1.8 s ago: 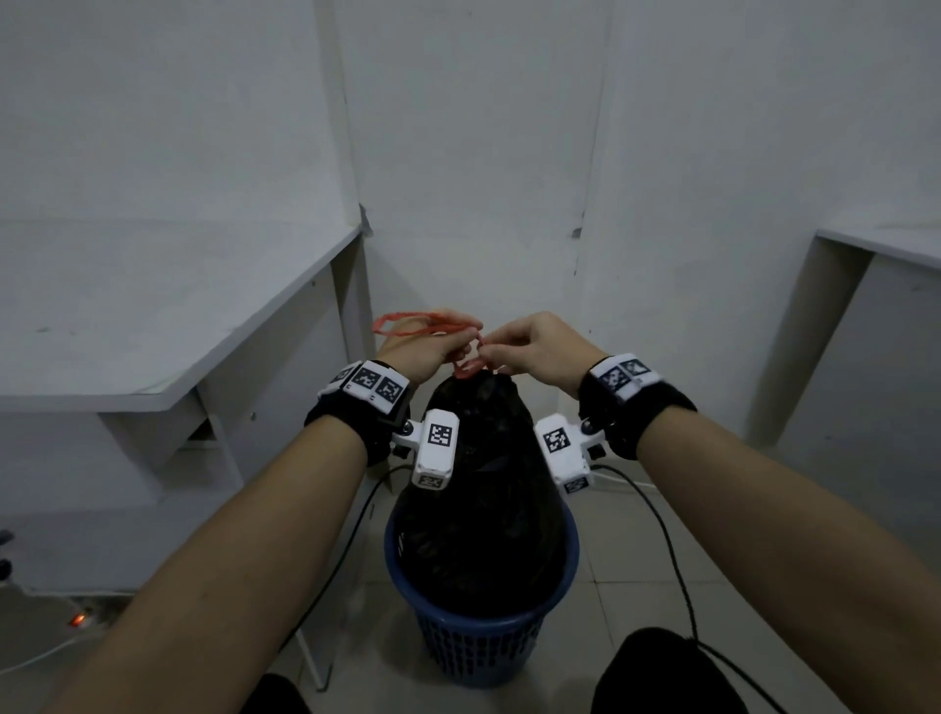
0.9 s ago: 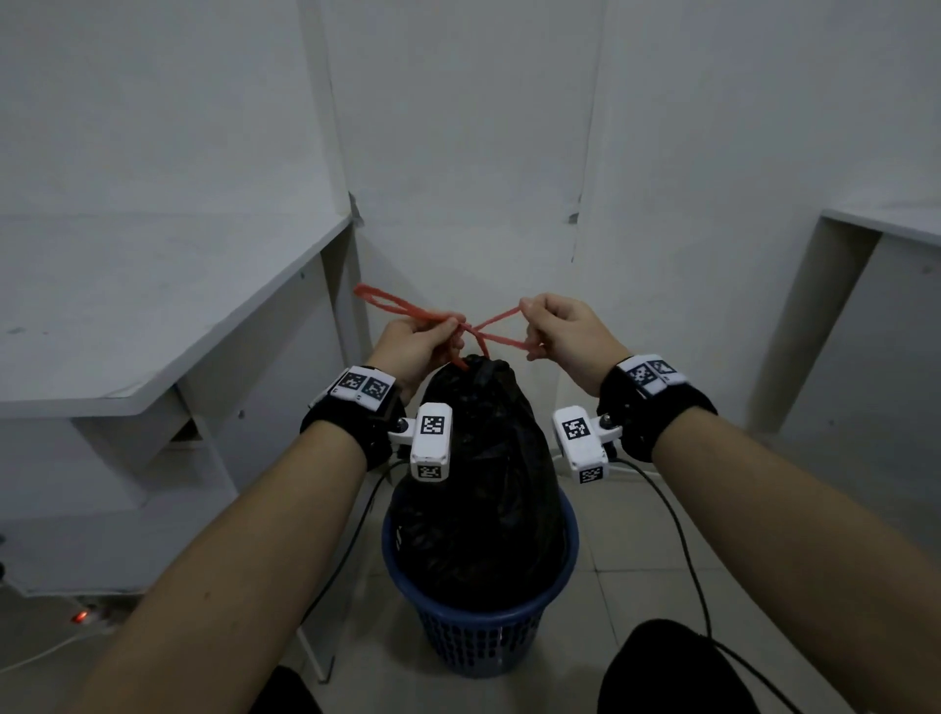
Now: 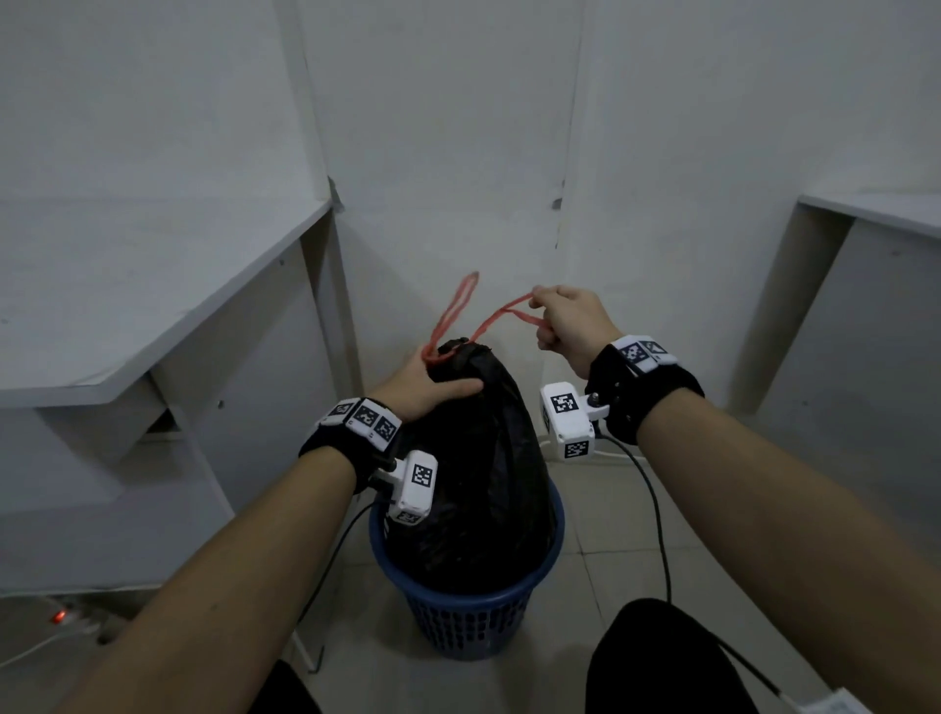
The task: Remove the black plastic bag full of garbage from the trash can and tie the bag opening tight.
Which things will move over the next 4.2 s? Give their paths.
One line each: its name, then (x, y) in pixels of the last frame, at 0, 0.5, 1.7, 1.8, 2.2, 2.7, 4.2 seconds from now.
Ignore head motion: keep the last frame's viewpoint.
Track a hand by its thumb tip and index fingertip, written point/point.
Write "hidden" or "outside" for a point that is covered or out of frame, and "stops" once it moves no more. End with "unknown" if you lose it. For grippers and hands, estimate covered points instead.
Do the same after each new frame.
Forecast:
full black garbage bag with red drawstring: (473, 471) (468, 462) (459, 483) (460, 484) (466, 478) (466, 479) (449, 496)
left hand: (482, 373)/(458, 356) (459, 335)/(459, 343) (454, 382)/(455, 377) (452, 383)/(450, 377) (485, 450)/(475, 415) (473, 406)/(465, 397) (375, 521)/(370, 526)
right hand: (536, 289)/(533, 306) (471, 427)/(522, 374) (437, 443)/(446, 440) (445, 430)/(448, 438) (447, 394)/(442, 411) (439, 462)/(439, 428) (440, 432)/(454, 456)

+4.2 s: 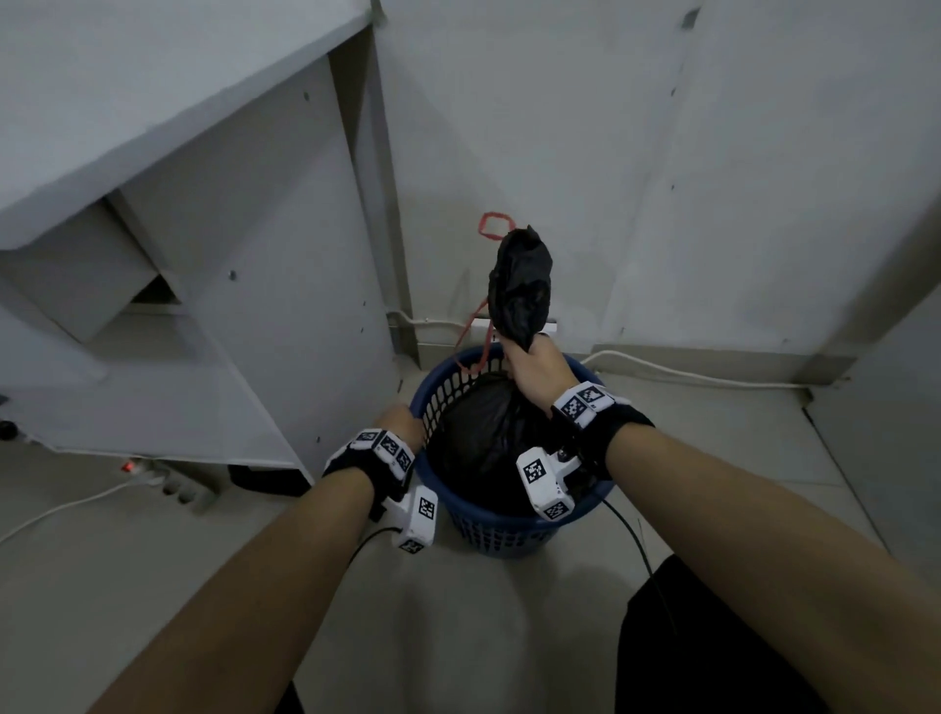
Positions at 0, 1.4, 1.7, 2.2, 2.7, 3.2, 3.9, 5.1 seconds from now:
full black garbage bag with red drawstring: (500, 405) (540, 364) (531, 374) (528, 390) (527, 393) (513, 386) (509, 372) (482, 354)
left hand: (416, 420)/(410, 424) (555, 307)/(539, 324) (539, 295)/(539, 251) (544, 263)/(544, 277) (555, 256)/(563, 266) (527, 247)/(500, 243) (504, 337)/(459, 283) (395, 298)/(397, 310)
right hand: (496, 332)/(510, 361) (527, 208)/(520, 234) (541, 245)/(543, 274) (564, 299)/(545, 294) (539, 382)/(554, 318) (553, 325)/(549, 296) (559, 304)/(552, 281) (553, 321)/(550, 319)

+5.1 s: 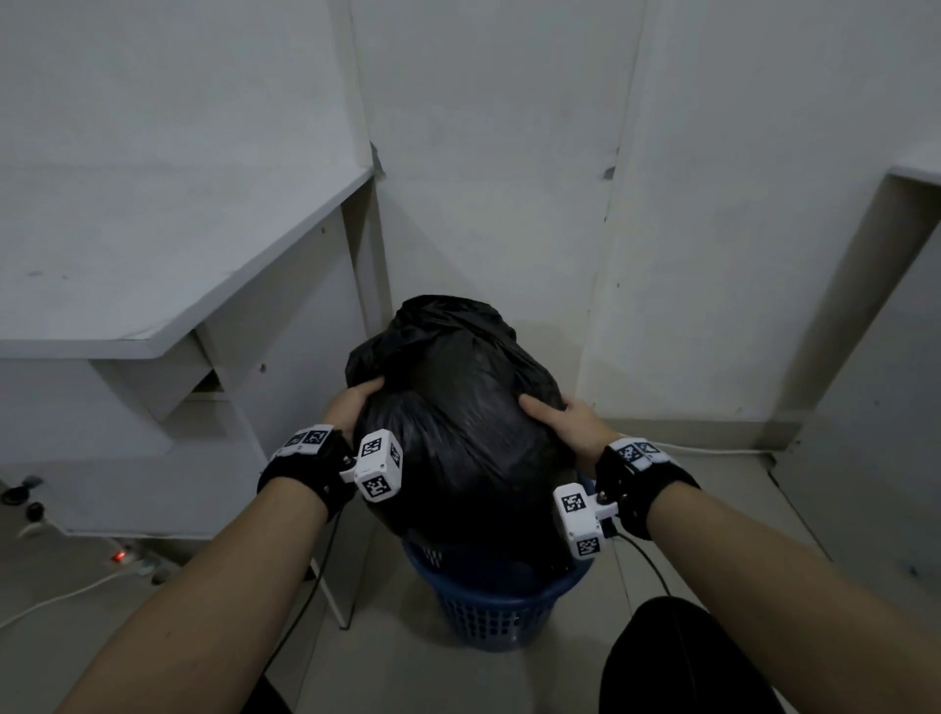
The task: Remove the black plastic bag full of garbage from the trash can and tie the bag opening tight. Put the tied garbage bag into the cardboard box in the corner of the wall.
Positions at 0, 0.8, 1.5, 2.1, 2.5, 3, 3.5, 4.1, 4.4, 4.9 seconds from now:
full black garbage bag with red drawstring: (463, 427) (479, 436) (484, 376) outside outside hidden hidden outside outside outside
left hand: (391, 382)/(392, 392) (408, 341)/(434, 365) (461, 323)/(437, 331) outside outside unknown
right hand: (517, 397)/(519, 396) (527, 405)/(523, 382) (505, 319)/(517, 334) outside outside unknown

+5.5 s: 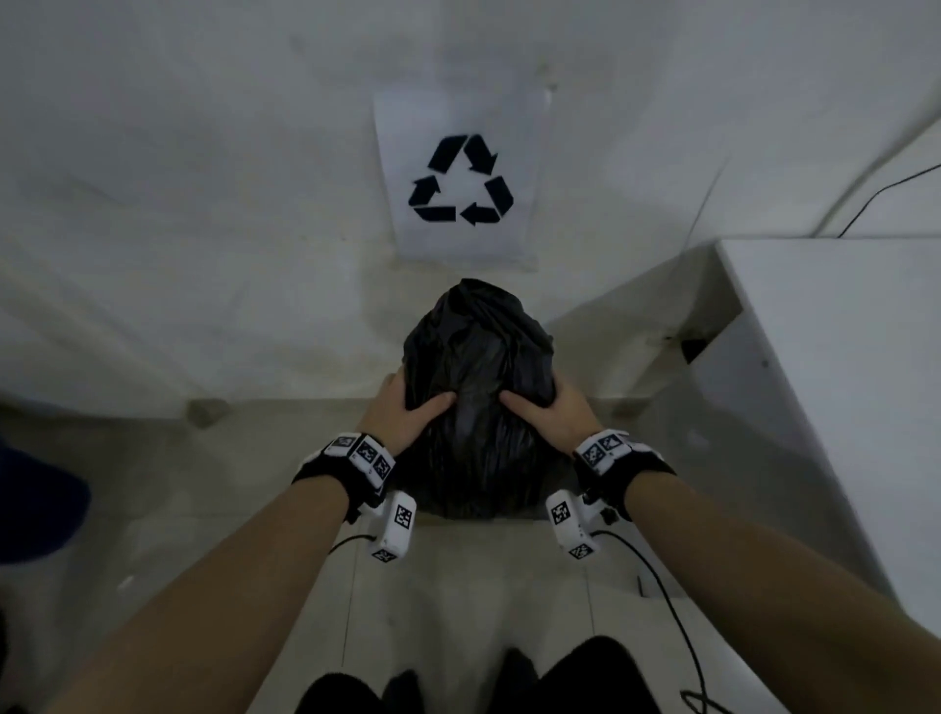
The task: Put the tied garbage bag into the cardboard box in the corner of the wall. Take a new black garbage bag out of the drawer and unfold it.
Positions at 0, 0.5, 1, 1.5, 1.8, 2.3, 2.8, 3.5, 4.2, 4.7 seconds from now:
full black garbage bag with red drawstring: (478, 400) (466, 405) (473, 420) (472, 429) (471, 438) (475, 431) (475, 431) (475, 431) hidden hidden
left hand: (456, 393)/(431, 360) (450, 426)/(432, 392) (459, 461)/(433, 409) (458, 464)/(445, 433) (448, 468)/(430, 419) (459, 500)/(444, 477) outside/(623, 678) outside outside outside
right hand: (498, 396)/(517, 371) (476, 426)/(492, 396) (486, 457)/(502, 418) (488, 459)/(490, 431) (486, 466)/(500, 434) (523, 490)/(526, 476) outside outside outside outside

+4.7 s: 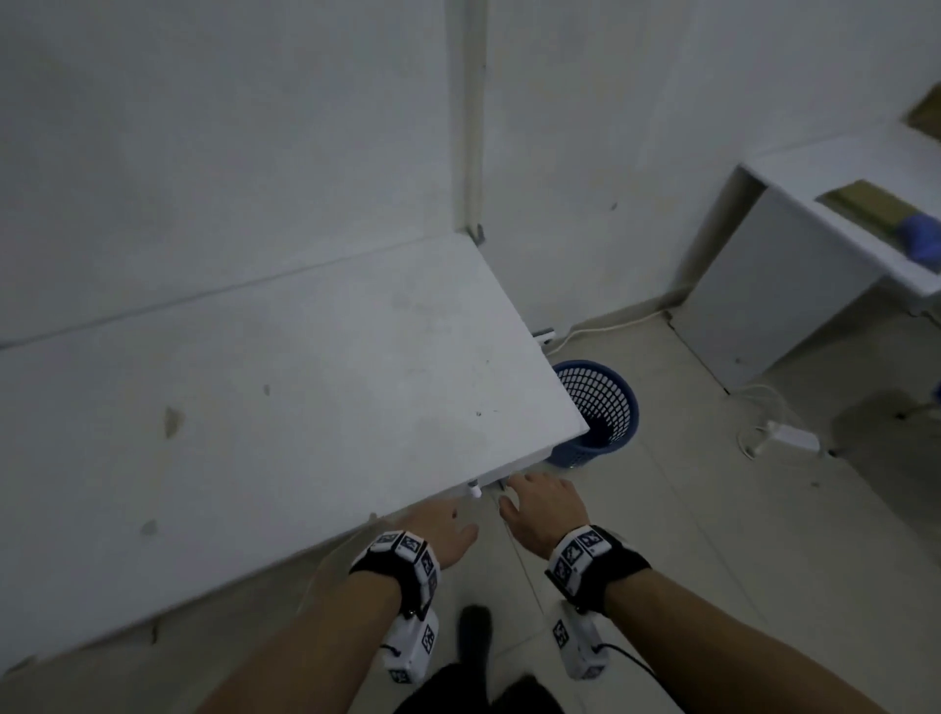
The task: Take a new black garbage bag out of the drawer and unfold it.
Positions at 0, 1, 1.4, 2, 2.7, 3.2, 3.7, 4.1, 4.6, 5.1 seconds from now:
white desk drawer: (478, 483) (453, 488) (466, 497) (476, 507) (476, 519) (476, 504) (472, 505) (472, 495) (462, 480) hidden
empty crumpled black garbage bag: hidden hidden (483, 491) (483, 491) (507, 505) (517, 353) (452, 395) (453, 397) (453, 397) (444, 416)
left hand: (476, 523)/(457, 505) (480, 488)/(488, 498) (488, 514)/(493, 515) (495, 530)/(503, 537) (494, 531)/(503, 541) (495, 529)/(504, 536) (493, 527)/(503, 538) (484, 503)/(499, 518) (473, 476)/(486, 491) (461, 491)/(450, 485)
right hand: (503, 493)/(507, 482) (519, 443)/(513, 415) (521, 441)/(513, 418) (526, 480)/(534, 489) (535, 500)/(531, 500) (527, 416)/(526, 404) (502, 455)/(485, 427) (541, 438)/(545, 414) (539, 434)/(544, 405) (497, 408)/(494, 414)

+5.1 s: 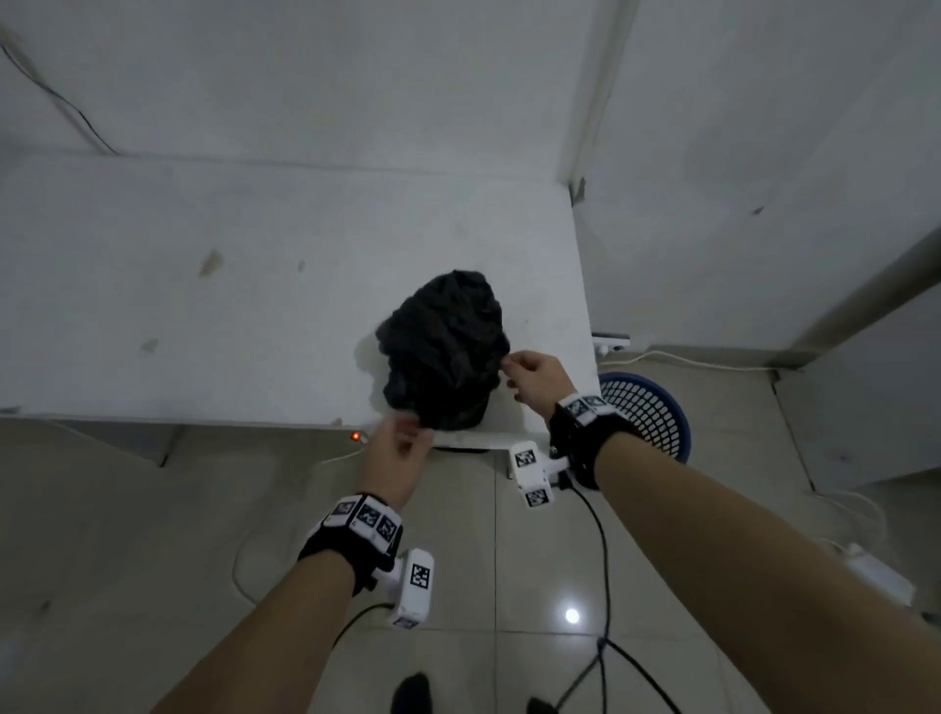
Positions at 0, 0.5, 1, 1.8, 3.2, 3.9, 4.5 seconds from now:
empty crumpled black garbage bag: (445, 349) (437, 368) (550, 340) (792, 322) (824, 299) (797, 245) (801, 322)
left hand: (426, 431)/(419, 420) (428, 380)/(419, 369) (477, 241)/(474, 267) (787, 155)/(781, 160) (929, 57)/(900, 60) (804, 174)/(772, 201) (865, 293)/(840, 300)
right hand: (504, 362)/(498, 368) (465, 402)/(492, 377) (628, 289)/(610, 322) outside/(906, 254) (874, 173)/(862, 172) (893, 214)/(873, 159) (918, 183)/(868, 219)

